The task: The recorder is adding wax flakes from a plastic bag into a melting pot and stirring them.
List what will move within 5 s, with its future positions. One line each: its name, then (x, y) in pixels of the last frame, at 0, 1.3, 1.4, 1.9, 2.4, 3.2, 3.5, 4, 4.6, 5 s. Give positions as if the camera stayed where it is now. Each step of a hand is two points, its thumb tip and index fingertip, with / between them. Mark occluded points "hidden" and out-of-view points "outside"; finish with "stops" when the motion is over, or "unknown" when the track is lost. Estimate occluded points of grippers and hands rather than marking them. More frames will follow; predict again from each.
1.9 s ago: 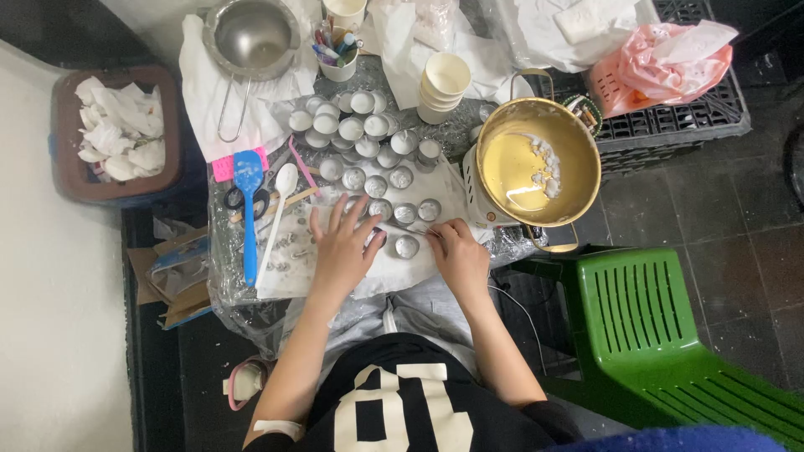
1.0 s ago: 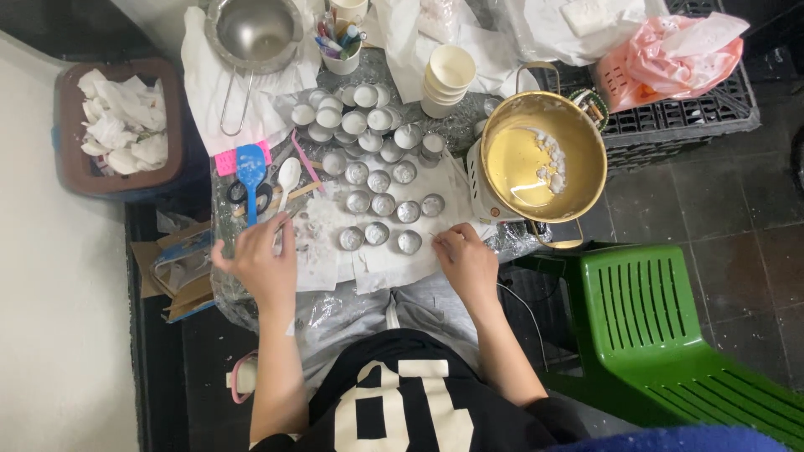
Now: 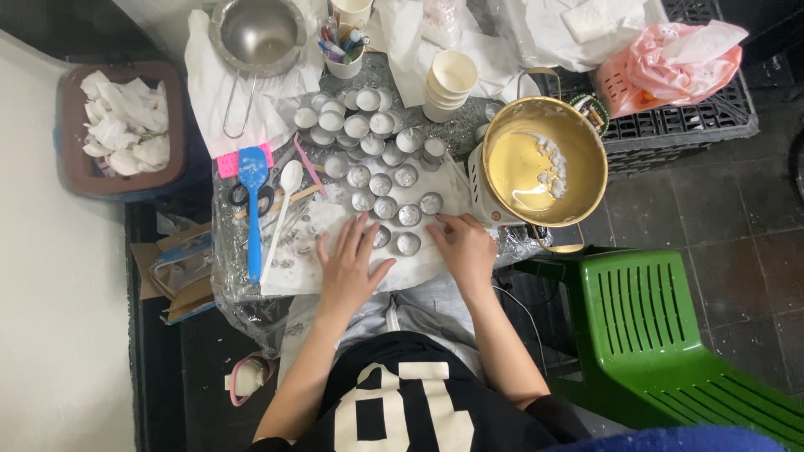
thin metal pick with pink tip: hidden hidden hidden hidden hidden hidden (379, 253) (342, 251) (303, 249) (306, 250)
left hand: (394, 261)/(374, 223) (398, 222)/(381, 198) (398, 222)/(381, 198) (373, 241)/(360, 215) (380, 242)/(370, 214) (394, 252)/(385, 238) (373, 260)/(363, 239) (320, 248)/(304, 228) (312, 246)/(300, 231) (319, 250)/(311, 235)
right hand: (430, 226)/(439, 216) (410, 199)/(404, 194) (412, 202)/(404, 194) (418, 198)/(411, 194) (419, 226)/(421, 216) (392, 236)/(386, 224) (379, 240)/(379, 232) (464, 223)/(464, 199) (569, 219)/(588, 176) (620, 230)/(659, 212)

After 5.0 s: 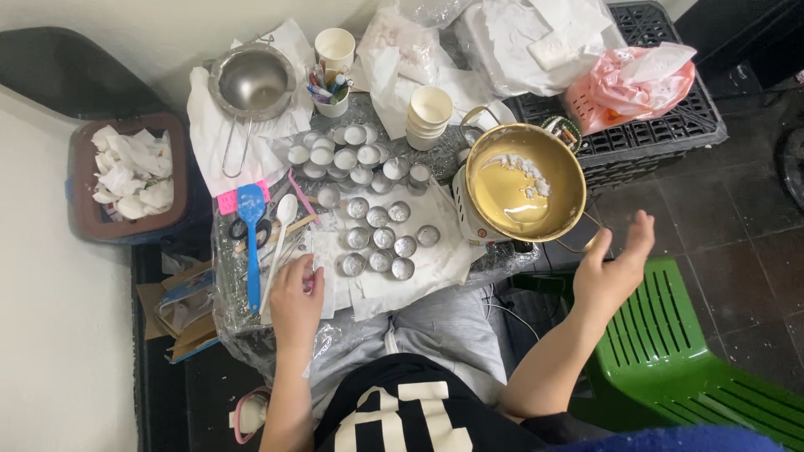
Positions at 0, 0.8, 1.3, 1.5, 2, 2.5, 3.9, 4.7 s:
clear zip bag of wax flakes: (404, 35) (404, 35) (404, 35) (404, 35) (412, 40) outside (253, 199) (251, 213)
white plastic spoon: (278, 244) (278, 244) (278, 244) (278, 244) (278, 244) (278, 244) hidden (336, 205)
thin metal pick with pink tip: (308, 270) (322, 269) (331, 269) stops
left hand: (321, 270)/(312, 257) (384, 249)/(381, 246) (498, 250)/(491, 184) (480, 231)/(462, 164) (397, 166)/(369, 121) (379, 150)/(358, 114) (195, 288)/(222, 241) (185, 310)/(205, 257)
right hand: (603, 230)/(636, 210) (575, 219)/(581, 198) (543, 213)/(556, 162) (494, 117)/(492, 77) (455, 6)/outside outside (342, 269)/(318, 262) (373, 188)/(372, 176)

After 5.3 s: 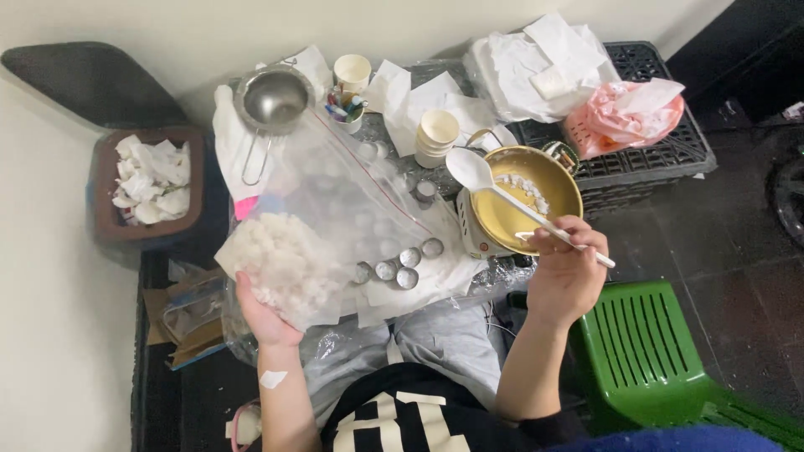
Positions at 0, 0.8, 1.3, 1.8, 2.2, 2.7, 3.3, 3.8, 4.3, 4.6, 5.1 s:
clear zip bag of wax flakes: (314, 226) (382, 250) (420, 216) (447, 194) (428, 186) (427, 193) (448, 208) (461, 213) (464, 211) (459, 207) (453, 202)
white plastic spoon: (521, 205) (424, 224) (495, 199) (594, 208) (595, 224) (604, 219) (543, 235) (495, 230) (500, 229) (528, 218) (578, 207)
left hand: (236, 273)/(262, 240) (311, 272)/(335, 255) (345, 222)/(376, 214) (372, 192)/(402, 185) (353, 190)/(381, 178) (347, 192)/(375, 179) (361, 199)/(393, 192) (389, 206)/(424, 208) (405, 220)/(420, 215) (395, 213)/(412, 210) (392, 208)/(408, 203)
right hand: (592, 249)/(577, 235) (470, 218)/(459, 210) (556, 206)/(548, 201) (652, 234)/(645, 229) (642, 245)/(632, 241) (659, 249)/(658, 241) (616, 237)/(613, 232) (536, 220)/(526, 222) (545, 211)/(533, 211) (581, 208)/(571, 206) (638, 214)/(632, 211)

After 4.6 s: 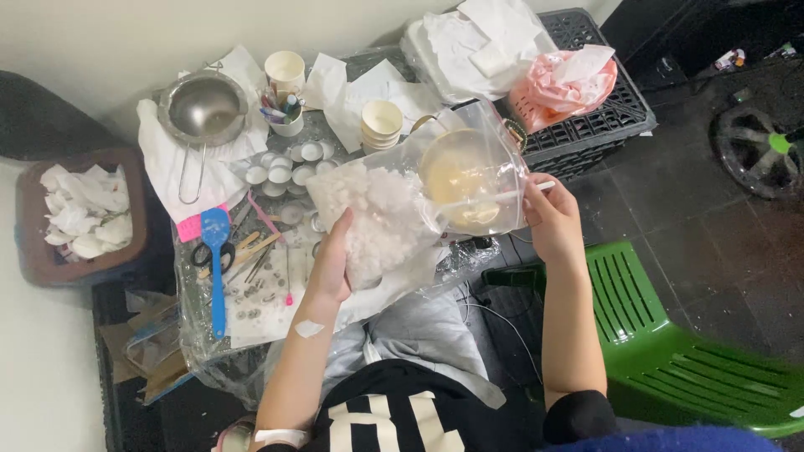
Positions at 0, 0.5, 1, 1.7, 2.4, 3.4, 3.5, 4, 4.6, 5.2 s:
clear zip bag of wax flakes: (412, 197) (406, 193) (389, 187) (380, 186) (417, 210) (420, 223) (418, 220) (407, 207) (388, 196) (375, 190)
white plastic spoon: (484, 200) (529, 182) (548, 188) (549, 185) (492, 181) (453, 209) (451, 207) (469, 194) (548, 181) (547, 183)
left hand: (348, 212)/(368, 206) (345, 207)/(364, 200) (324, 204)/(349, 193) (313, 205)/(338, 192) (347, 222)/(367, 212) (362, 236)/(379, 225) (358, 230)/(374, 222) (342, 215)/(367, 211) (316, 207)/(345, 198) (303, 204)/(333, 191)
right hand: (532, 184)/(522, 182) (585, 183)/(579, 181) (598, 193)/(594, 190) (594, 195)/(593, 189) (545, 183)/(545, 175) (492, 192)/(489, 190) (480, 197)/(479, 196) (520, 181)/(514, 178) (596, 186)/(597, 180) (591, 195)/(591, 188)

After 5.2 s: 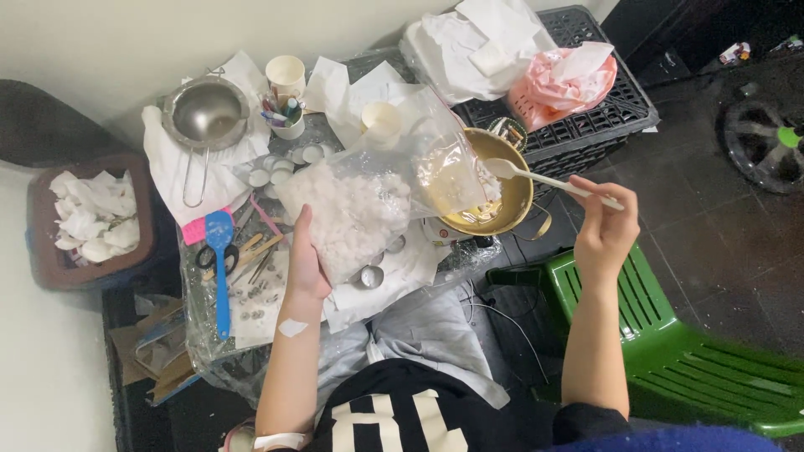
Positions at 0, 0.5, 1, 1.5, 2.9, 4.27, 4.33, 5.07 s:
clear zip bag of wax flakes: (377, 191) (409, 207) (407, 216) (406, 217) (341, 192) (316, 185) (314, 181) (335, 77)
white plastic spoon: (548, 182) (505, 190) (460, 200) (446, 208) (548, 183) (344, 186) (345, 185) (362, 87)
left hand: (306, 206)/(335, 193) (332, 216)/(360, 207) (345, 219)/(377, 217) (345, 220)/(377, 216) (263, 220)/(295, 198) (256, 235)/(289, 213) (261, 230)/(294, 209) (298, 166)/(317, 143)
right hand: (592, 193)/(592, 186) (556, 187)/(555, 180) (507, 193)/(504, 188) (488, 196)/(478, 190) (596, 197)/(598, 192) (401, 151)/(384, 135) (400, 151)/(383, 133) unknown

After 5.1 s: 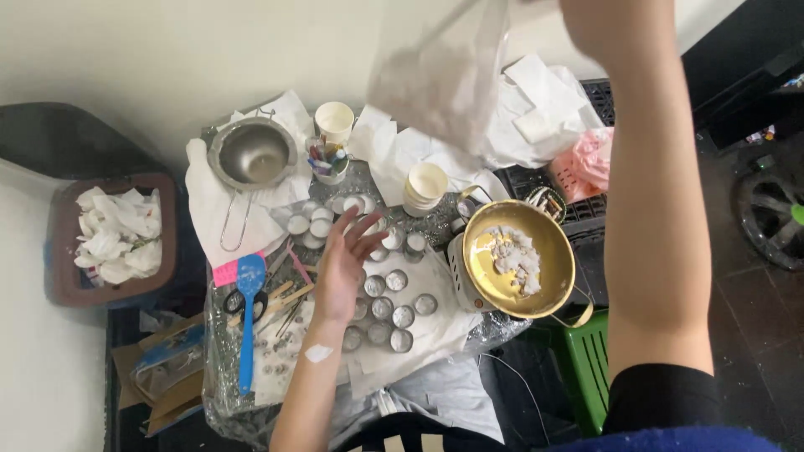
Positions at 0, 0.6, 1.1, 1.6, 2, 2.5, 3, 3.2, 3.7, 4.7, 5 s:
clear zip bag of wax flakes: (382, 144) (405, 65) (396, 110) stops
white plastic spoon: (406, 131) (418, 68) (442, 21) (456, 117) (393, 316) (349, 363) (324, 383) (330, 415) stops
blue spatula: (249, 314) (249, 314) (249, 314) (249, 314) (249, 314) (249, 314) (249, 314) (249, 314) (244, 296) (298, 282) (309, 276)
left hand: (338, 236)/(357, 208) (290, 245)/(310, 226) (332, 244)/(344, 235) (328, 273)/(339, 263) (340, 293)/(336, 282) (338, 309)/(338, 299) (299, 326)/(291, 317) (274, 324)/(268, 317) (250, 325)/(236, 317) (307, 320)/(289, 300) (271, 280)/(254, 256)

